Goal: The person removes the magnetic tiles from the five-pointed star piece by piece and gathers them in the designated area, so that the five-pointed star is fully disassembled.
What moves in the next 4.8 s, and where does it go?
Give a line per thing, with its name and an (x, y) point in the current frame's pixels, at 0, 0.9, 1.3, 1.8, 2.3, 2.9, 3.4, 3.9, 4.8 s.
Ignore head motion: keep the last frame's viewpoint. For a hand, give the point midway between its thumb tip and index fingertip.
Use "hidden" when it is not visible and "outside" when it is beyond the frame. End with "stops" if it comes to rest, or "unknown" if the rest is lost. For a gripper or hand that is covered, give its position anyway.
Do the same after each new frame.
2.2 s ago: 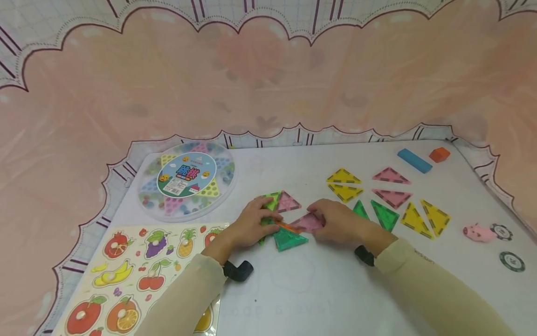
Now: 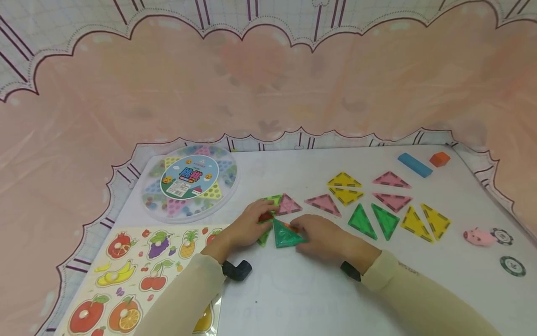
dark green triangle tile: (286, 236) (288, 232) (288, 231) (290, 232) (288, 230) (286, 227) (287, 226) (315, 225) (320, 221)
right hand: (287, 235) (289, 230) (289, 231) (296, 234) (283, 229) (277, 228) (280, 228) (306, 226) (311, 222)

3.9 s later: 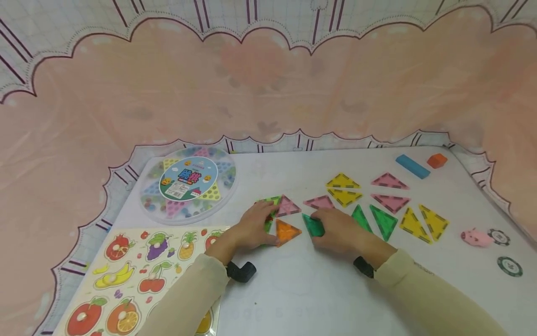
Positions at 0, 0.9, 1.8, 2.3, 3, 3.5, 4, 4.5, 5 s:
orange triangle tile: (286, 232) (286, 232) (283, 233) (285, 240) (319, 264) (350, 256) (354, 254) hidden hidden
small pink triangle tile: (287, 206) (287, 206) (287, 206) (281, 209) (273, 212) (273, 212) (273, 212) (277, 223) (277, 223)
lime green triangle tile: (274, 202) (274, 202) (274, 202) (268, 205) (259, 209) (259, 209) (259, 209) (264, 220) (261, 221)
lime green triangle tile: (268, 227) (268, 227) (268, 227) (261, 236) (253, 248) (253, 248) (253, 248) (247, 256) (247, 254)
right hand: (305, 227) (310, 223) (283, 241) (284, 250) (322, 274) (349, 265) (344, 254) (284, 234) (271, 226)

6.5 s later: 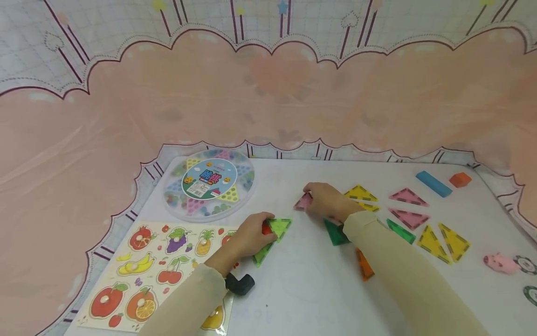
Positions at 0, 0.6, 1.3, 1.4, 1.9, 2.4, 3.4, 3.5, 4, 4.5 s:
lime green triangle tile: (280, 227) (280, 227) (277, 227) (277, 227) (285, 226) (286, 227) (304, 223) stops
red triangle tile: (267, 229) (264, 228) (266, 229) (266, 229) (273, 230) (273, 230) (273, 231) (273, 231) (272, 230) (280, 243)
right hand: (300, 200) (292, 208) (273, 229) (274, 229) (281, 229) (283, 230) (299, 223) (299, 223) (298, 224) (297, 229)

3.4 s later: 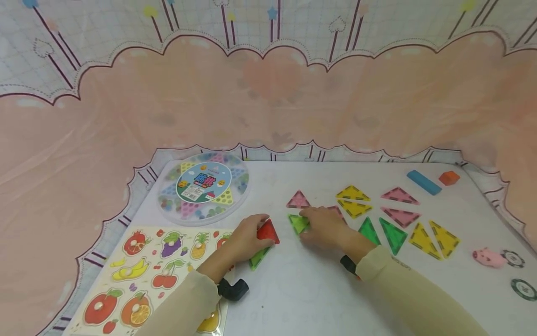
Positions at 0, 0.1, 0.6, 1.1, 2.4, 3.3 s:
lime green triangle tile: (258, 258) (257, 258) (256, 258) (266, 256) (273, 253) (272, 226)
red triangle tile: (268, 232) (267, 233) (267, 231) (275, 243) (287, 254) (324, 257)
left hand: (267, 227) (268, 227) (270, 228) (270, 236) (273, 249) (269, 221)
right hand: (293, 223) (293, 224) (292, 225) (291, 230) (277, 257) (311, 258)

